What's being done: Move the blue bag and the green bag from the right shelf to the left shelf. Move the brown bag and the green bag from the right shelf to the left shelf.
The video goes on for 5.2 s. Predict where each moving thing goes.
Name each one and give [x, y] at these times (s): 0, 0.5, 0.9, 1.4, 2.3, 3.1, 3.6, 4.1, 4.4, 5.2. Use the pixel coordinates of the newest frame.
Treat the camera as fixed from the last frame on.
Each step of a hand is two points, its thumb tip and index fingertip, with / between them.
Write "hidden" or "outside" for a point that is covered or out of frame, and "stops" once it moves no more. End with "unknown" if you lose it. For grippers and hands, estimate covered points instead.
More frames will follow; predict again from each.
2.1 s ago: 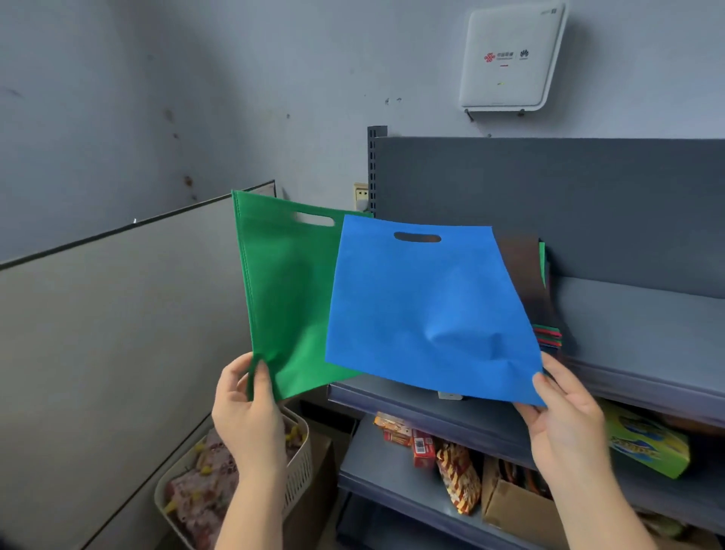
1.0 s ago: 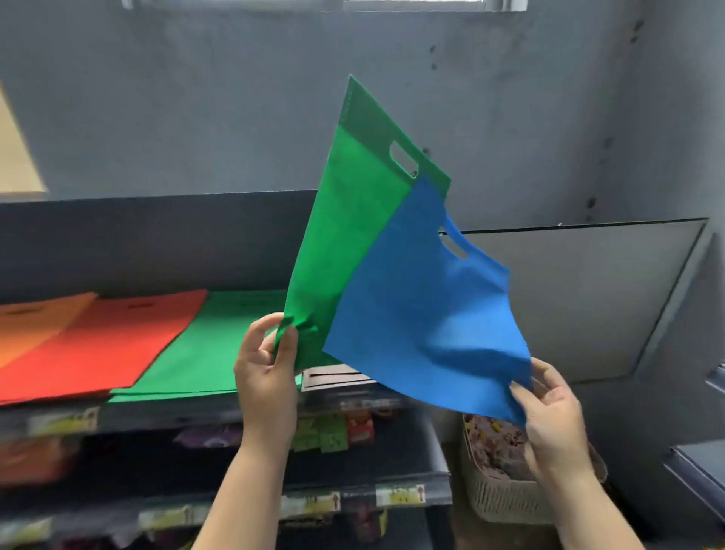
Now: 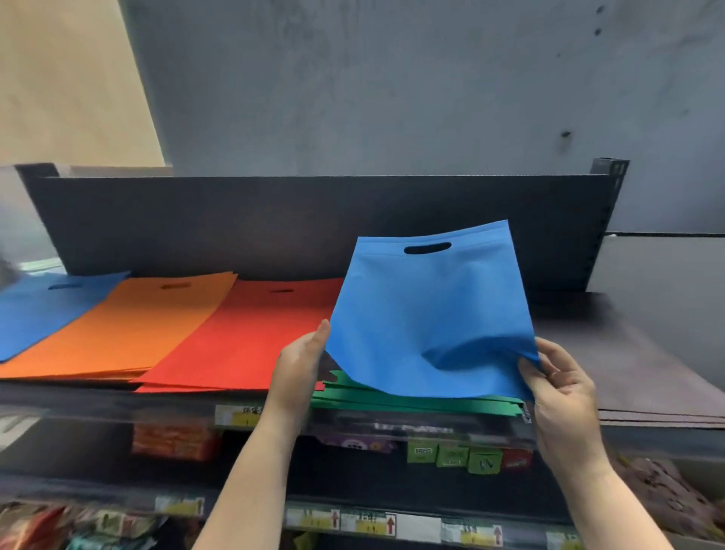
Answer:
blue fabric bag: [434, 315] [270, 307] [99, 292] [10, 295] [54, 309] stops
left hand: [330, 321]/[357, 339] [137, 388]/[137, 356] outside outside outside/[2, 289] [367, 272]/[366, 247] [717, 368]/[705, 327] outside outside outside
right hand: [521, 355]/[513, 337] [348, 340]/[334, 323] [178, 343]/[165, 332] [32, 319]/[33, 294] [47, 301]/[65, 275] [439, 305]/[465, 274] outside unknown

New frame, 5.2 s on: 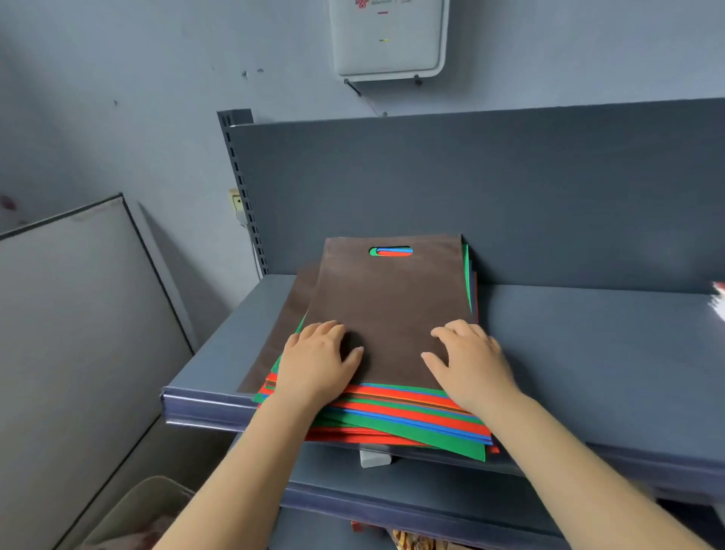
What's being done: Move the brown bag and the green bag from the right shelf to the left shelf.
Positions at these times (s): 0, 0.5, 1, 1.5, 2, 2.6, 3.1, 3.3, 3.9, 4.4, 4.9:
brown fabric bag: [391, 306] [391, 306] [385, 311] [415, 305] [396, 298] [191, 378] outside hidden hidden hidden hidden
green fabric bag: [467, 272] [467, 272] [467, 272] [322, 314] [287, 315] outside hidden hidden hidden hidden hidden
left hand: [359, 341]/[348, 325] [356, 343]/[347, 320] [356, 344]/[351, 323] [310, 339]/[293, 330] [257, 334]/[253, 340] outside unknown
right hand: [421, 343]/[428, 323] [430, 353]/[477, 329] [447, 352]/[473, 317] [498, 339]/[503, 324] [491, 331]/[494, 303] [330, 422]/[318, 391] outside unknown

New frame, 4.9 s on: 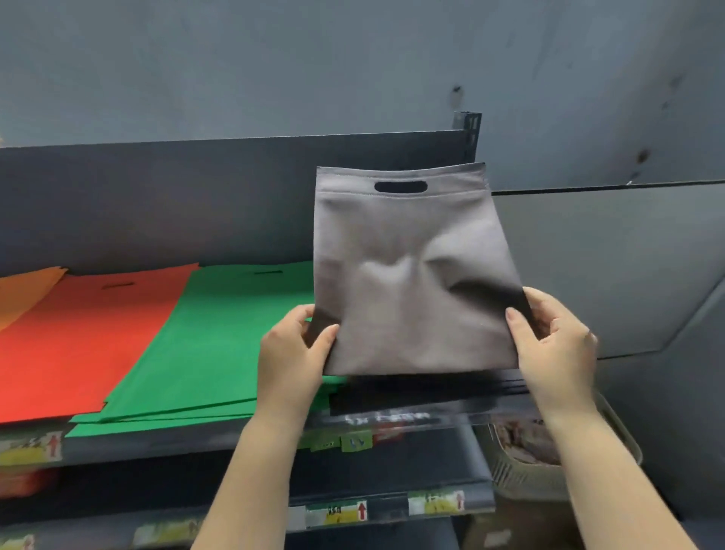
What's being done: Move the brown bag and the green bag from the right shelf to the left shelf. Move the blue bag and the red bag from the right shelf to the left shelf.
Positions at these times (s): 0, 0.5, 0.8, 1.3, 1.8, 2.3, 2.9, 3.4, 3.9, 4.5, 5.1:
brown fabric bag: [410, 274] [428, 323] [385, 306] stops
blue fabric bag: hidden hidden hidden hidden hidden hidden outside hidden outside outside [444, 357]
red fabric bag: hidden hidden hidden hidden hidden outside outside outside outside [624, 287] [160, 364]
left hand: [335, 327]/[331, 315] [380, 346]/[352, 319] [507, 340]/[482, 305] outside outside outside outside outside outside [639, 383]/[620, 375] outside
right hand: [509, 311]/[514, 290] [521, 338]/[531, 331] [637, 348]/[640, 314] outside outside outside unknown

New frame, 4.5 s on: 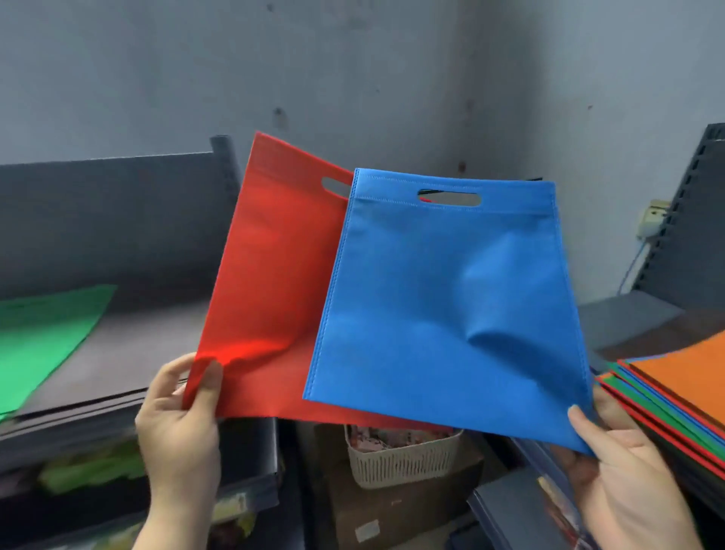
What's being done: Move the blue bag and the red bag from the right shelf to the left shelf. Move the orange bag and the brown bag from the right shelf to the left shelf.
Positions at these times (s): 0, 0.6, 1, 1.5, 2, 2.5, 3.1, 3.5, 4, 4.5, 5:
blue fabric bag: [447, 306] outside outside outside outside outside outside outside outside hidden hidden
red fabric bag: [278, 284] outside outside outside outside outside outside outside outside outside hidden
left hand: [210, 366]/[212, 361] outside unknown
right hand: [557, 407]/[556, 379] [137, 422]/[85, 402] outside outside outside outside outside outside outside outside/[1, 318] [357, 460]/[433, 403]

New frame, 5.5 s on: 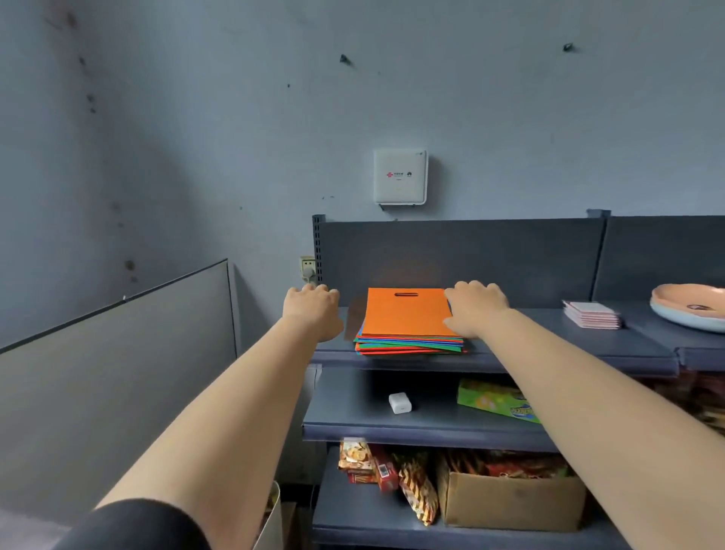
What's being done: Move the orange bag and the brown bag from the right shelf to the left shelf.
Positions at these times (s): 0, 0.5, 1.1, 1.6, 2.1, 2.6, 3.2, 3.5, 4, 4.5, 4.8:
orange fabric bag: [406, 312] [406, 312] [406, 312] [418, 305] [419, 303] [420, 303] [391, 287] [304, 298] outside outside hidden
brown fabric bag: hidden hidden hidden [370, 315] [367, 318] [357, 322] [299, 298] [186, 322] outside outside outside
left hand: [335, 313]/[330, 296] [374, 316]/[363, 309] [387, 327]/[375, 335] [378, 326]/[364, 331] [360, 323]/[359, 324] [347, 321]/[350, 326] [287, 312]/[286, 311] [163, 359]/[163, 360] outside unknown
right hand: [444, 313]/[449, 299] [449, 319]/[456, 312] [443, 329]/[459, 331] [462, 319]/[467, 320] [475, 311]/[466, 307] [473, 314]/[461, 309] [446, 306]/[437, 295] [380, 317]/[371, 304] [206, 397]/[202, 380] outside unknown

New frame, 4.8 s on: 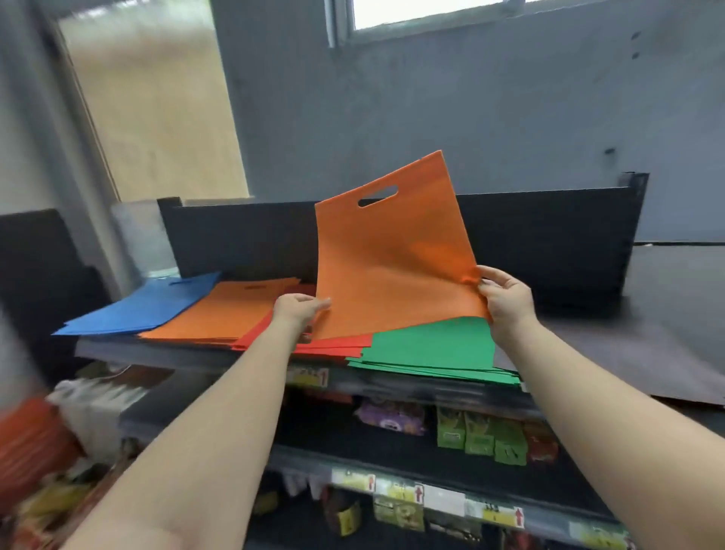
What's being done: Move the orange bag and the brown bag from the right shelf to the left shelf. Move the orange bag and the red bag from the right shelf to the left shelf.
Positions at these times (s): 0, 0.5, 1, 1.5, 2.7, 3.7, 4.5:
orange fabric bag: [391, 255] [214, 278] [204, 287] [230, 311] hidden hidden hidden
left hand: [332, 298]/[322, 303] [136, 312]/[127, 312] [139, 298]/[133, 298] [174, 310]/[166, 308] [503, 248]/[496, 229] outside unknown
right hand: [475, 286]/[468, 271] [277, 293]/[274, 283] [251, 292]/[252, 291] [262, 312]/[264, 312] [612, 279]/[638, 253] unknown

